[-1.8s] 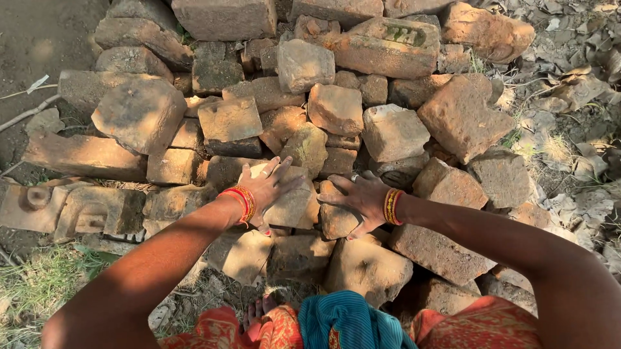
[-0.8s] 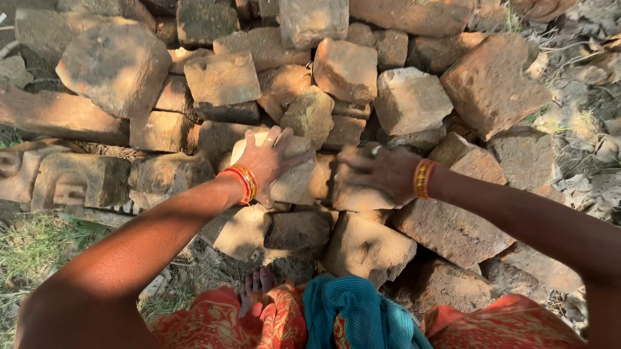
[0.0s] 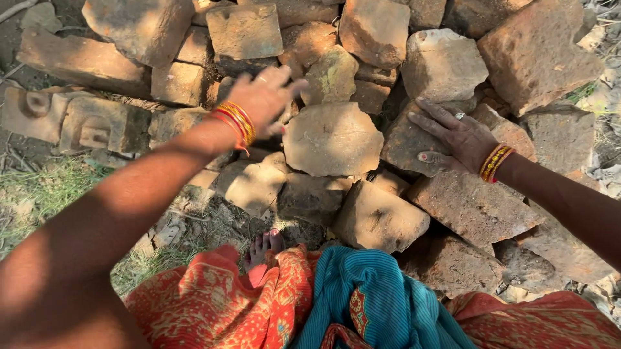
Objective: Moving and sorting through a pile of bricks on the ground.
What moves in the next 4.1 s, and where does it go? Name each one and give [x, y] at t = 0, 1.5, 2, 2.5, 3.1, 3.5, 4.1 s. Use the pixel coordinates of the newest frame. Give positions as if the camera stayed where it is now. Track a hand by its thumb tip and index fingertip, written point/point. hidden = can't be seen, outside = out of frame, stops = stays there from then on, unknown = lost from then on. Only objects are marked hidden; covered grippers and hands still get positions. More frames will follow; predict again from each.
yellowish square half brick: [244, 31] [241, 46] [269, 129] [265, 123] stops
long mottled tan brick: [177, 131] [177, 131] [177, 131] [177, 131] [194, 142] [179, 131] [180, 152]
left hand: [285, 137]/[305, 82] [254, 81]/[258, 14] [279, 127]/[276, 115] [187, 189]/[211, 120] [207, 180]/[196, 111] [207, 151]/[203, 103] [172, 188]/[174, 135]
right hand: [422, 158]/[413, 112] [405, 165]/[402, 134] [409, 158]/[406, 126] [408, 155]/[405, 123] [412, 155]/[409, 124] stops

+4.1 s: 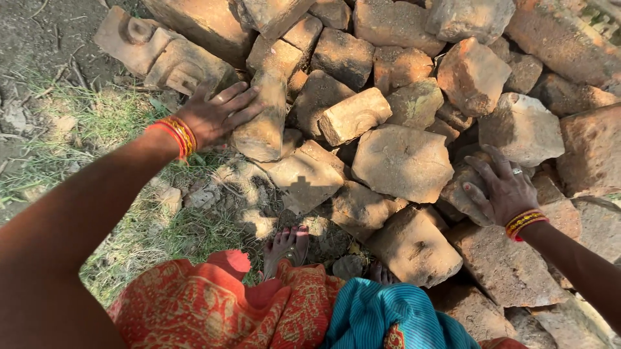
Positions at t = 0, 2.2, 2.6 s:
broad grey-stained brick slab: [275, 12] outside [347, 22]
left hand: [228, 145]/[251, 95] [285, 26]/[262, 10] [334, 67]/[334, 7]

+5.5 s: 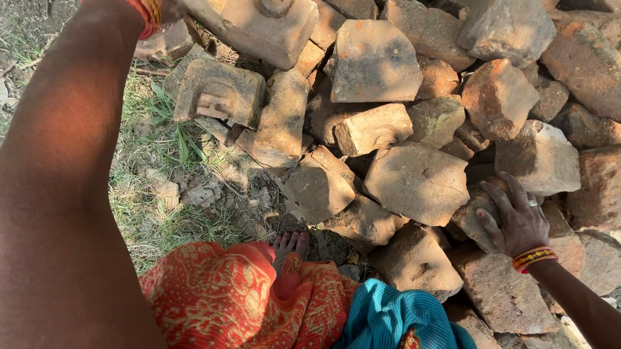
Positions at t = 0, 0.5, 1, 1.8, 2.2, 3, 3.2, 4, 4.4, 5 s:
orange and tan brick chunk: [499, 98] [499, 98] [499, 98] [499, 98] [488, 104] [433, 105] stops
pale grey brick block: [506, 29] [506, 29] [506, 29] [506, 29] [506, 29] [506, 29] [495, 33] [507, 108] [471, 126] [471, 126]
right hand: [478, 213]/[484, 184] [477, 215]/[485, 185] [472, 218]/[481, 189] [481, 128]/[531, 80] [470, 128]/[516, 79] [465, 92]/[514, 32] [466, 63]/outside [498, 108]/[553, 66] [514, 168]/[557, 122] [563, 225]/outside

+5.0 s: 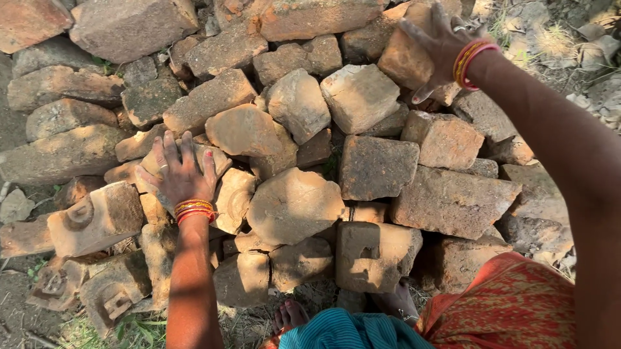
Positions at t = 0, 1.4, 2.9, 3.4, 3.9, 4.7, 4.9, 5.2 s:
large rough brown brick chunk: [419, 50] hidden [540, 53] stops
long mossy orange brick: [320, 15] [320, 15] hidden outside outside outside outside [360, 5]

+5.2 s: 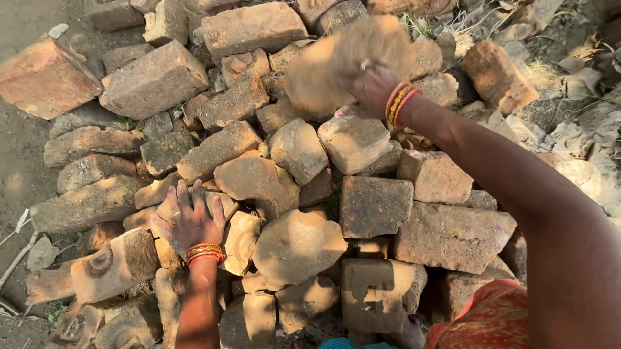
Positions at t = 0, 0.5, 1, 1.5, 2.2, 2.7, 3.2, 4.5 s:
long mossy orange brick: [349, 64] [382, 110] stops
angular reddish half brick: [435, 175] [435, 175] [444, 164] [480, 119] [439, 125] stops
flat grey-brown brick piece: [488, 126] [488, 126] [488, 126] [488, 126] [488, 126] [488, 126] [499, 161] [493, 147]
left hand: [218, 200]/[198, 182] [222, 198]/[205, 186] [302, 220]/[290, 193] [304, 223]/[289, 198] [304, 220]/[290, 197] stops
right hand: [353, 110]/[341, 85] [410, 170]/[384, 131] [435, 175]/[425, 131] [480, 117]/[486, 77] [474, 145]/[475, 104] [494, 183]/[474, 117] [508, 165]/[499, 123] [397, 139]/[393, 87]

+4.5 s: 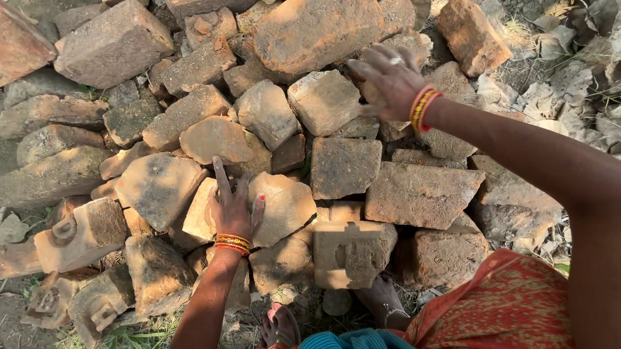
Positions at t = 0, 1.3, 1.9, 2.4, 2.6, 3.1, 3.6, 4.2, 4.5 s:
dark square half brick: [344, 167] [344, 167] [347, 167] [485, 53] [469, 57] [459, 68] stops
long pinkish-brown brick slab: [423, 195] [423, 195] [423, 195] [423, 195] [423, 195] [423, 195] [402, 196] stops
right hand: [358, 114]/[351, 60] [346, 211]/[310, 160] [360, 204]/[318, 147] [473, 60]/[487, 45] [455, 86]/[482, 35] [417, 198]/[406, 141] [403, 237]/[376, 173] [419, 227]/[374, 168] [416, 220]/[371, 165]

